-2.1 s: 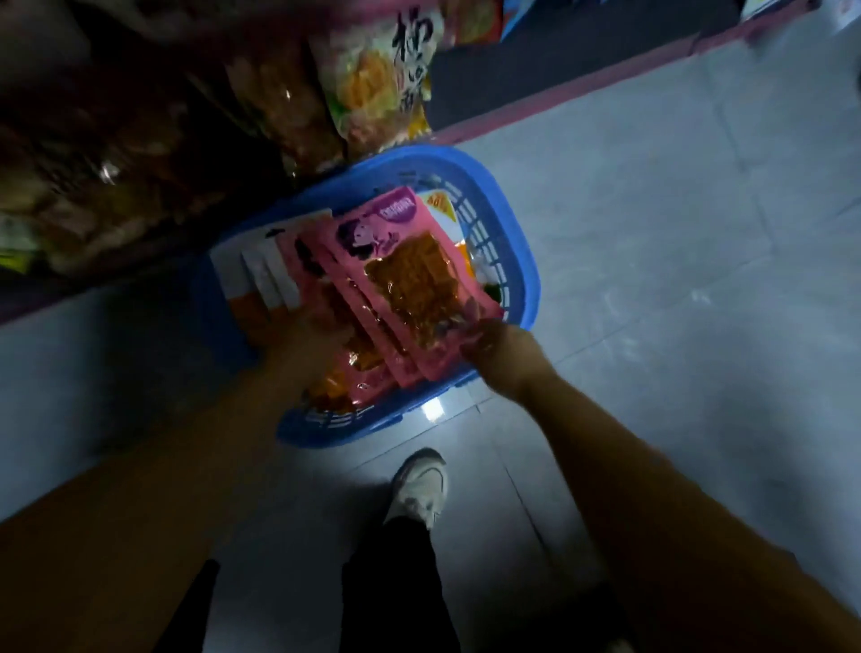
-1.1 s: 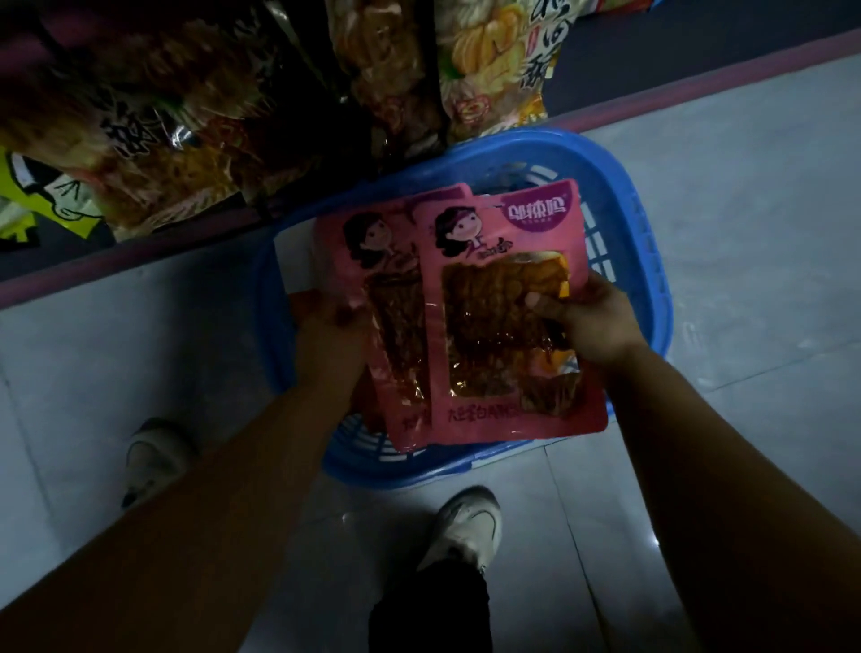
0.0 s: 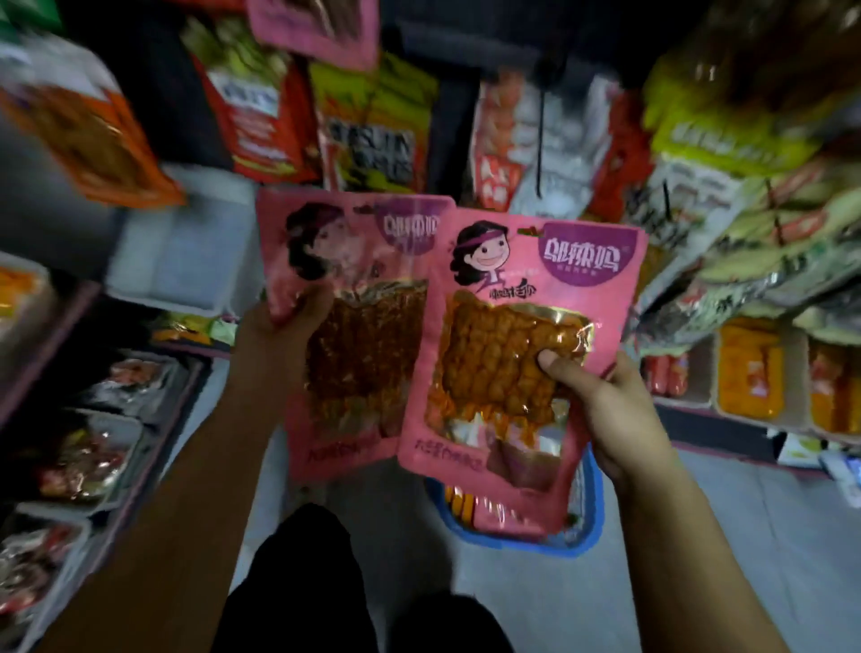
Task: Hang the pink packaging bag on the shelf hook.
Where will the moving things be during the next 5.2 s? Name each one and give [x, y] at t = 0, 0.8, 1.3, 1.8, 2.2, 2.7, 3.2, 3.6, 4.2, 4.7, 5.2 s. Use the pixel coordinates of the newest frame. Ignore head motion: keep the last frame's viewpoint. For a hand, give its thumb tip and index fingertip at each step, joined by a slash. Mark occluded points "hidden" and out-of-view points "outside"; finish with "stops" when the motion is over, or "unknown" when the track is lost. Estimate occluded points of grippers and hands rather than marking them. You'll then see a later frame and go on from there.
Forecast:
pink snack bag: [517, 361] [182, 40] outside [184, 1] outside outside outside outside outside outside outside
pink snack bag: [352, 334] outside outside outside outside outside outside outside outside stops
left hand: [331, 291]/[335, 287] outside outside outside outside outside outside outside outside outside outside
right hand: [539, 359]/[538, 335] [272, 6]/[313, 52] outside/[325, 1] outside/[313, 20] outside outside outside/[334, 1] outside outside outside outside

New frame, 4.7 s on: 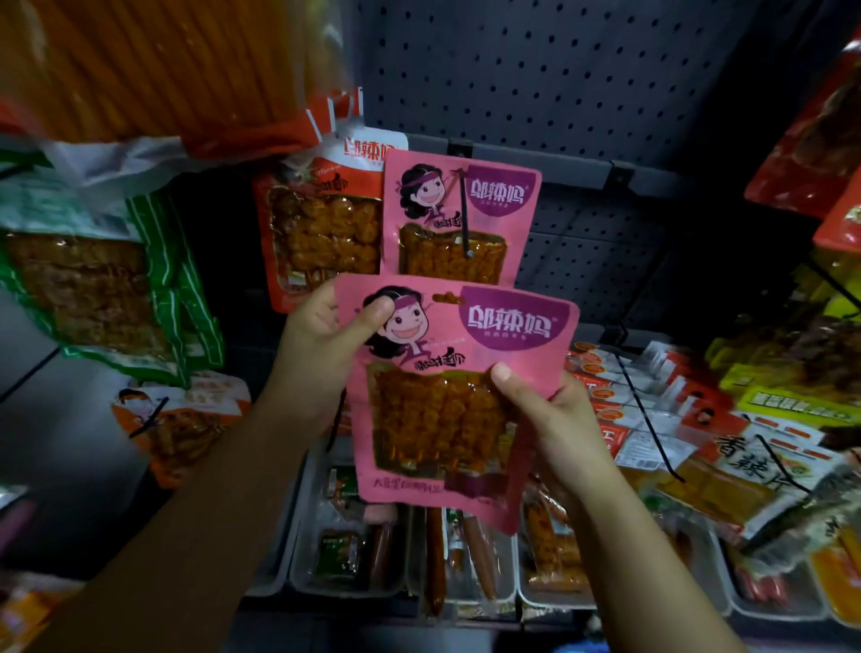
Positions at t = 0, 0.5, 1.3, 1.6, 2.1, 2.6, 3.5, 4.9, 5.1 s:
pink snack bag: [447, 401] [461, 404] [459, 352] [451, 303] [452, 260] [451, 252] [463, 190] stops
pink snack bag: hidden hidden hidden hidden hidden hidden [608, 648] outside outside
left hand: [392, 301]/[394, 280] [399, 261]/[403, 236] [406, 277]/[403, 248] [399, 265]/[395, 250] [410, 224]/[405, 223] [408, 237]/[376, 217] [440, 368]/[436, 358] outside outside
right hand: [492, 366]/[482, 355] [538, 312]/[514, 309] [512, 277]/[497, 281] [498, 296]/[497, 295] [499, 243]/[504, 253] [490, 252]/[524, 241] [537, 366]/[541, 355] outside outside

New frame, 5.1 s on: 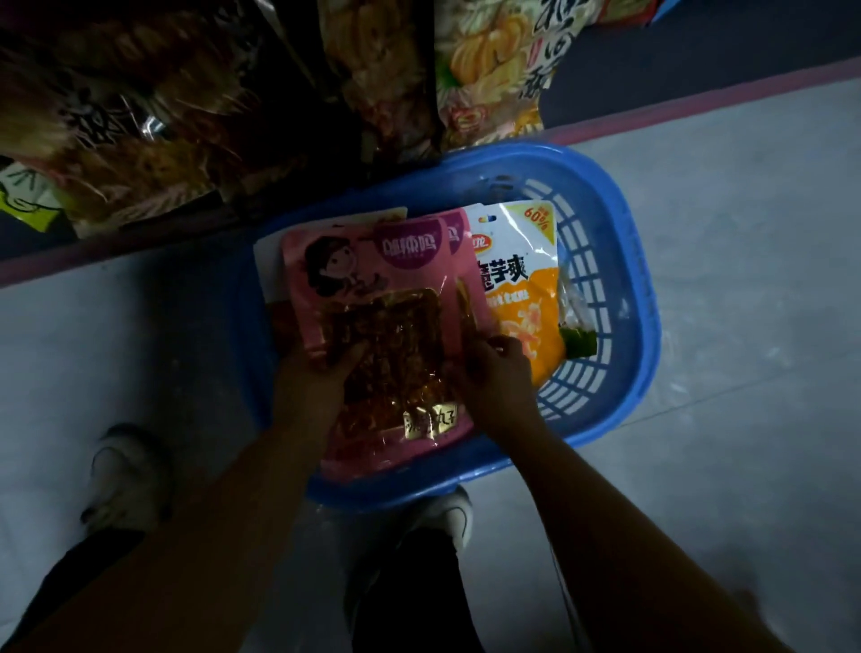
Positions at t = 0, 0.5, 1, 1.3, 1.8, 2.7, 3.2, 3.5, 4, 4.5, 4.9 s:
pink snack bag: [379, 339] [367, 363] hidden hidden hidden hidden hidden hidden hidden hidden hidden
pink snack bag: [467, 296] [487, 325] hidden hidden hidden hidden hidden hidden hidden hidden hidden
left hand: [364, 340]/[341, 330] [343, 361]/[330, 347] unknown
right hand: [448, 361]/[462, 345] [487, 327]/[488, 324] unknown

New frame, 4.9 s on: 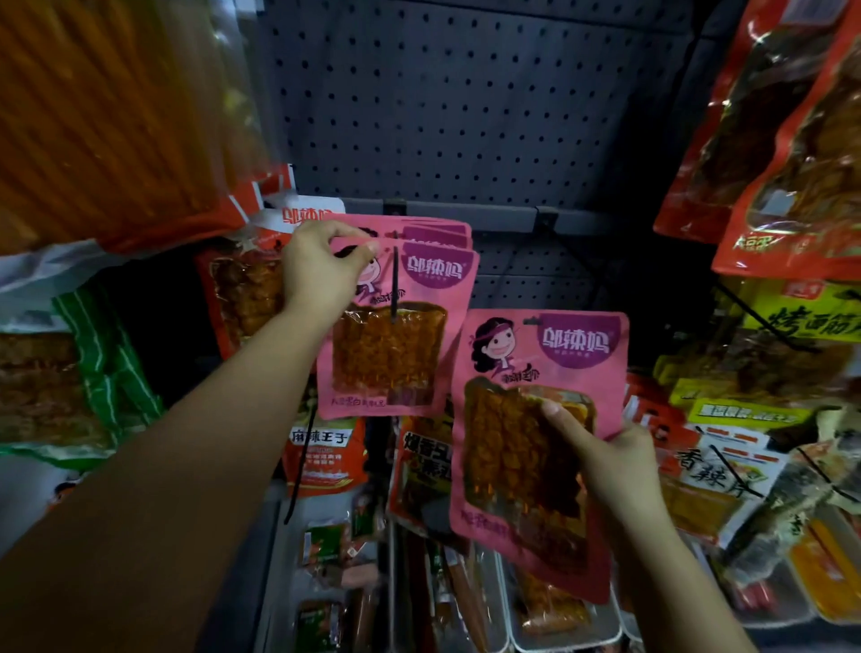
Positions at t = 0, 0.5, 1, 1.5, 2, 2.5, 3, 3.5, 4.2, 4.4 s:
pink snack bag: [393, 330] [401, 320] [377, 286] [377, 286] [377, 286] [377, 286] hidden hidden hidden hidden
pink snack bag: [534, 447] [508, 428] [446, 449] [382, 460] [380, 436] [395, 361] [396, 321] [393, 317] stops
left hand: [373, 237]/[369, 235] [375, 232]/[365, 226] [393, 319]/[393, 309] [344, 343]/[330, 340] [344, 315]/[330, 312] [359, 266]/[345, 265] [363, 236]/[351, 231] [365, 348]/[324, 308] [358, 393]/[329, 363] [446, 455]/[451, 436]
right hand: [545, 406]/[563, 444] [536, 409]/[528, 414] [475, 429]/[469, 426] [472, 362]/[448, 370] [456, 328]/[440, 342] [451, 358]/[453, 364] [448, 308]/[454, 325] [438, 327]/[457, 307] [474, 369]/[484, 358] [558, 469]/[550, 460]

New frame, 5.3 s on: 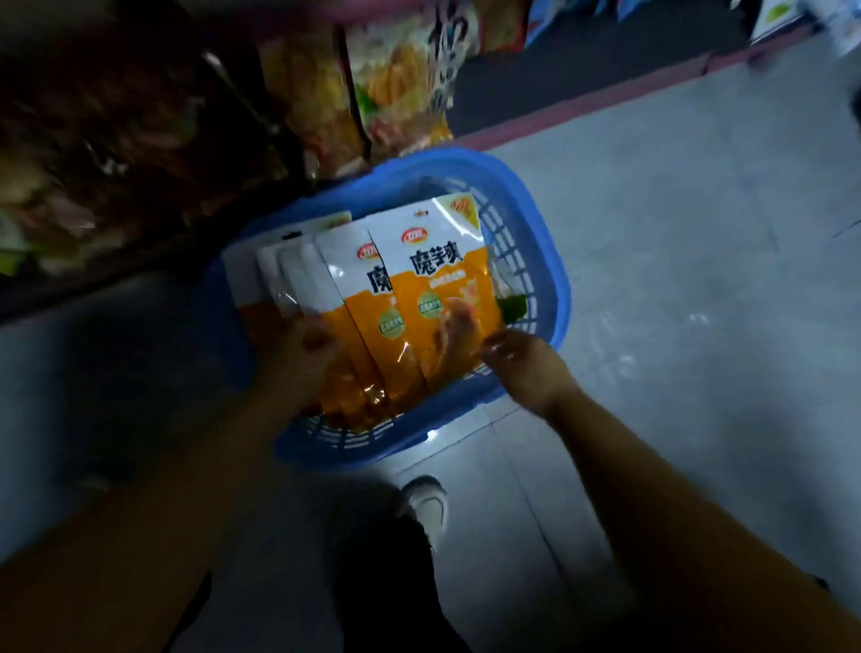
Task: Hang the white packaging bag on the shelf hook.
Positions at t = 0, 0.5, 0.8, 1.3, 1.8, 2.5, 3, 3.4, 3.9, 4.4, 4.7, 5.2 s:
white and orange snack bag: [439, 285] [433, 301] [439, 305] [460, 295] [495, 203] hidden hidden hidden hidden hidden hidden hidden
white and orange snack bag: [377, 312] [376, 318] [372, 314] [365, 290] hidden hidden hidden hidden hidden hidden hidden hidden
left hand: [338, 344]/[333, 325] [369, 268]/[357, 255] [352, 263]/[345, 243] [355, 238]/[357, 239] unknown
right hand: [483, 350]/[479, 352] [446, 273]/[454, 271] [447, 240]/[472, 248] [460, 252]/[468, 239] unknown

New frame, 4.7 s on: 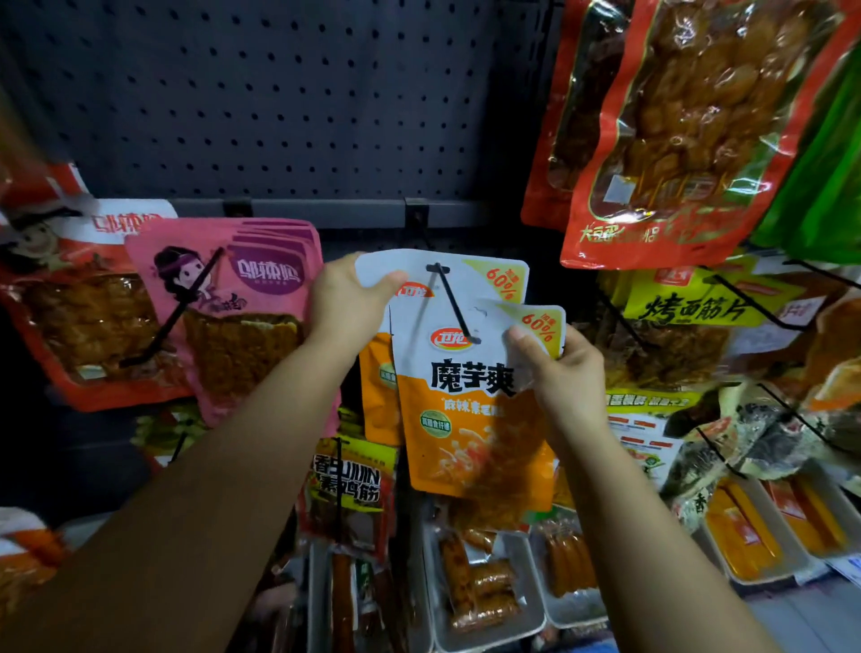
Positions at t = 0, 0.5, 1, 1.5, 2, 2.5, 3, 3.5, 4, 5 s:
white and orange snack bag: [478, 401] [484, 410] [474, 408] [468, 459] [472, 434] [453, 391] [427, 329] [418, 294] [417, 298] hidden
white and orange snack bag: [390, 323] [421, 285] [424, 277] [441, 312] [441, 312] [441, 312] [441, 312] hidden hidden hidden
left hand: [403, 264]/[381, 257] [386, 231]/[365, 228] [396, 274]/[359, 275] [423, 376]/[411, 378] [420, 331]/[412, 341] [403, 300]/[396, 297] [379, 269]/[370, 253] [372, 254]/[350, 242] [385, 315]/[339, 289] outside
right hand: [514, 329]/[516, 334] [515, 344]/[516, 348] [511, 343]/[505, 343] [522, 366]/[510, 373] [533, 325]/[522, 345] [512, 339]/[507, 338] [479, 279]/[479, 280] [464, 256]/[480, 261] [459, 295]/[475, 291] outside

